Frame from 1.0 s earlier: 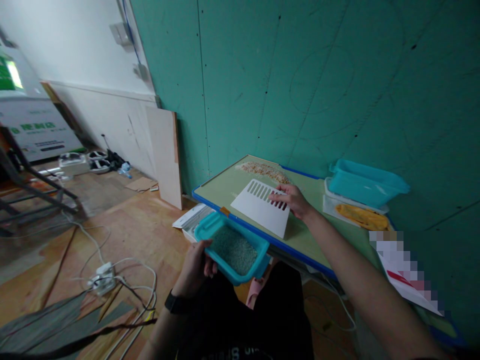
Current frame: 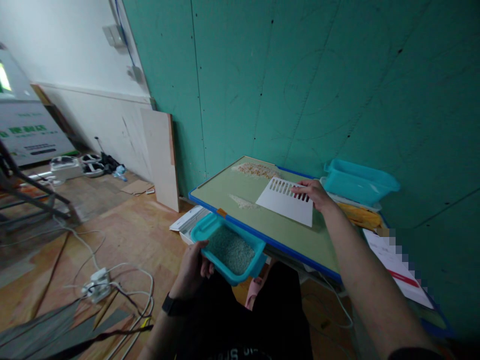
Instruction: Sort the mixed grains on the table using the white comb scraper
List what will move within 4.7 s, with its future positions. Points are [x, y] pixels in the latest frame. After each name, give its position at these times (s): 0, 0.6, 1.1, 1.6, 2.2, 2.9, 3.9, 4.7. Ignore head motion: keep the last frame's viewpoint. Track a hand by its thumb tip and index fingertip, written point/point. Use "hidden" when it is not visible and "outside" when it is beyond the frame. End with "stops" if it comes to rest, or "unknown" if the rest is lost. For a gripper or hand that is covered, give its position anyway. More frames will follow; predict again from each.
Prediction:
white comb scraper: [287, 201] [268, 203] [265, 206] [267, 208] [261, 214] [257, 205] [282, 194] [262, 208]
right hand: [288, 191]/[294, 190] [271, 193]/[275, 192] [268, 195]/[273, 195] [269, 199]/[277, 198] [264, 204]/[273, 202] [258, 194]/[269, 196] [285, 182]/[291, 185] [262, 196]/[272, 198]

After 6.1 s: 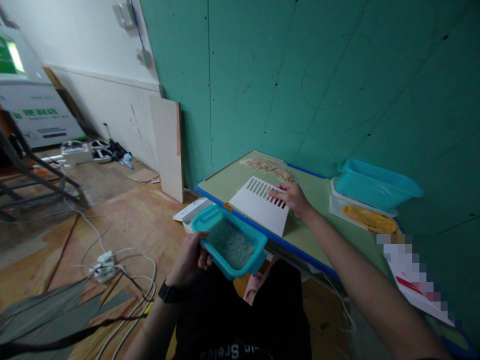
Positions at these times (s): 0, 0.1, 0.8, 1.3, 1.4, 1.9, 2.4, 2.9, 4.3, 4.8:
white comb scraper: [261, 205] [260, 205] [275, 189] [261, 186] [257, 187] [250, 199] [249, 198] [248, 200] [330, 190] [323, 189]
right hand: [263, 193]/[273, 196] [262, 194]/[271, 196] [281, 176]/[285, 181] [263, 175]/[269, 178] [260, 177]/[265, 180] [253, 188]/[259, 192] [254, 186]/[261, 190] [254, 187]/[260, 191] [338, 184]/[338, 187] [331, 185]/[331, 186]

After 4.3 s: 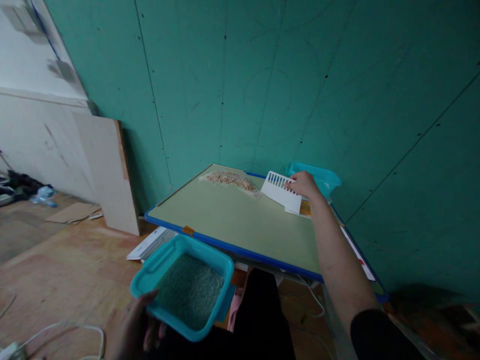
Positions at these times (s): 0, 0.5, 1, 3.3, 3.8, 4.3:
white comb scraper: [282, 192] [276, 193] [269, 190] [253, 188] [251, 186] [247, 186]
right hand: [286, 186]/[287, 188] [281, 188]/[281, 189] [274, 186]/[273, 186] [254, 184]/[255, 184] [254, 187]/[257, 190] [250, 190]/[252, 192]

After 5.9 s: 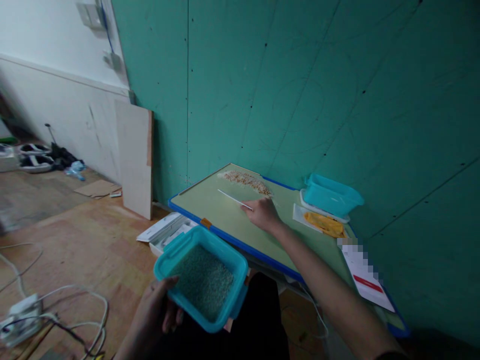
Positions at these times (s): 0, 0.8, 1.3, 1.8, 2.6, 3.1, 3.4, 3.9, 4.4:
white comb scraper: [235, 200] [265, 203] [270, 220] [269, 232] [269, 229] [251, 233] [272, 221] [262, 217] [245, 223]
teal plastic container with rice: [203, 277] [213, 287] [214, 286] [228, 285] [219, 270] [217, 270] [209, 271] [206, 260] [207, 257]
left hand: [179, 274]/[173, 317] [186, 278]/[175, 327] [191, 277]/[179, 326] [206, 277]/[200, 325] [197, 262]/[184, 299] [196, 259]/[183, 295] [188, 259]/[174, 299] [186, 250]/[176, 279] [188, 248]/[178, 280]
right hand: [243, 207]/[240, 208] [268, 206]/[266, 206] [275, 225]/[269, 223] [278, 239]/[269, 235] [276, 223]/[280, 224] [259, 226]/[261, 228] [278, 217]/[280, 216] [267, 215]/[272, 214] [252, 219]/[256, 219]

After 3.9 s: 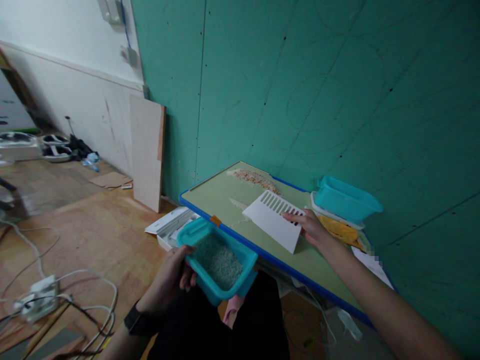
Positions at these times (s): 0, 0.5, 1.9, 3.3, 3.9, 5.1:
white comb scraper: [274, 219] [257, 224] [264, 219] [251, 205] [249, 219] [252, 206]
right hand: [280, 217]/[284, 216] [265, 220]/[267, 220] [272, 214]/[274, 214] [256, 203]/[259, 200] [257, 213]/[260, 212] [257, 203]/[260, 200]

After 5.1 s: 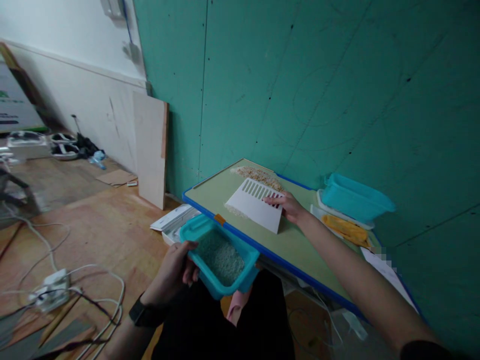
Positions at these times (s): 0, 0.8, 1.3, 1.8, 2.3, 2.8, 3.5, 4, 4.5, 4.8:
white comb scraper: [257, 204] [261, 223] [255, 200] [243, 211] [262, 197] [264, 193] [241, 212] [243, 203] [243, 208] [245, 214]
teal plastic container with rice: [220, 255] [221, 255] [215, 254] [211, 250] [216, 254] stops
right hand: [263, 201]/[265, 198] [269, 218]/[272, 218] [257, 197]/[263, 195] [249, 206]/[253, 206] [268, 196]/[272, 194] [268, 192]/[272, 188] [247, 208]/[251, 207] [248, 201]/[253, 199] [250, 204]/[253, 203] [252, 208]/[255, 207]

